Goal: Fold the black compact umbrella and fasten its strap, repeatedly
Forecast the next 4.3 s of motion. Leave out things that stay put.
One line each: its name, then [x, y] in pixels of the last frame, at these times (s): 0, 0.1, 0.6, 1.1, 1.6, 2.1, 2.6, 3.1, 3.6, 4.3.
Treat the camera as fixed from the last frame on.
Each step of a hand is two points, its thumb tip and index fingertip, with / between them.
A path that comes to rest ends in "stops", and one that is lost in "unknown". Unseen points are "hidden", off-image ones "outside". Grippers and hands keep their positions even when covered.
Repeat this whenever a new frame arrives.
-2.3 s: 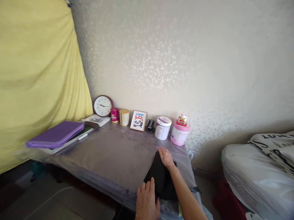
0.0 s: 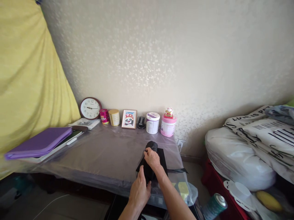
right hand: [146, 152]/[146, 150] [146, 153]/[145, 151] [149, 156]/[146, 154] [148, 152]/[144, 151] [161, 144]/[160, 143] [162, 153]/[161, 155] [153, 151]/[153, 149] [148, 152]/[150, 148] [145, 153]/[146, 150] [142, 154]/[143, 151]

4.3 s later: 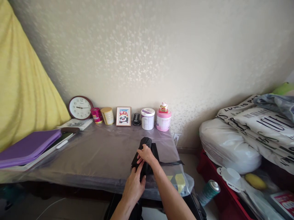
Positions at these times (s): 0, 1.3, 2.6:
right hand: [138, 151]/[139, 148] [149, 139]/[148, 137] [151, 150]/[148, 148]

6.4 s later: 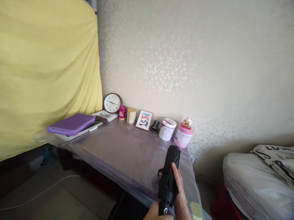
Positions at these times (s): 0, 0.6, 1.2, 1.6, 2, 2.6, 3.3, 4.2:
black compact umbrella: [168, 178] [167, 180] [167, 181] [167, 181] [166, 181] [169, 175] [166, 174] [163, 176]
right hand: [173, 164]/[167, 165] [170, 166]/[168, 165] [167, 168]/[168, 168] [168, 168]/[167, 168] [170, 168]/[166, 168] [170, 168]/[172, 167] [170, 173]/[168, 173] [166, 165]/[165, 166]

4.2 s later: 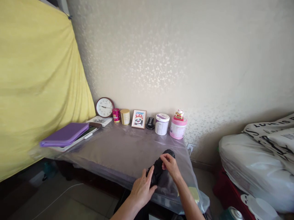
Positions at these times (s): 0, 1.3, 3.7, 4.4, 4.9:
black compact umbrella: [159, 167] [160, 167] [161, 154] [166, 164] [165, 168]
left hand: [153, 186]/[153, 167] [147, 188]/[150, 167] [155, 173]/[153, 163] [155, 180]/[152, 165] [153, 188]/[151, 167]
right hand: [161, 157]/[161, 159] [183, 170]/[181, 169] unknown

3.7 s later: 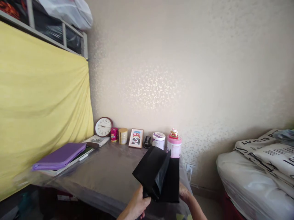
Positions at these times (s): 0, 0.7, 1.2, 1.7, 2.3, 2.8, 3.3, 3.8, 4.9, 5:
black compact umbrella: [156, 175] [162, 186] [161, 190] [159, 192] [157, 192] [159, 191] [161, 192] [161, 195] [158, 192] [159, 192]
left hand: [151, 197]/[149, 186] [151, 206]/[148, 189] [149, 216]/[147, 190] outside/[147, 196] [151, 218]/[148, 189] outside/[149, 194] outside/[149, 196] outside/[149, 199] outside/[148, 197] outside/[148, 197]

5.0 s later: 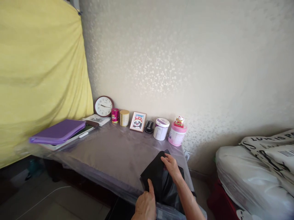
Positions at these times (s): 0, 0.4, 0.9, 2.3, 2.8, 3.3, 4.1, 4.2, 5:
left hand: [148, 202]/[149, 180] [149, 202]/[148, 181] [155, 197]/[155, 181] [149, 197]/[153, 177] [149, 196]/[152, 176] [150, 198]/[152, 176] [150, 196]/[149, 179] [149, 196]/[148, 179] [148, 194]/[150, 176]
right hand: [162, 156]/[162, 154] [154, 157]/[155, 155] [152, 158]/[151, 157] [169, 152]/[166, 152] [184, 176]/[181, 178] [176, 165]/[173, 167] [157, 157]/[157, 155] [157, 156]/[157, 155] [152, 172]/[147, 171]

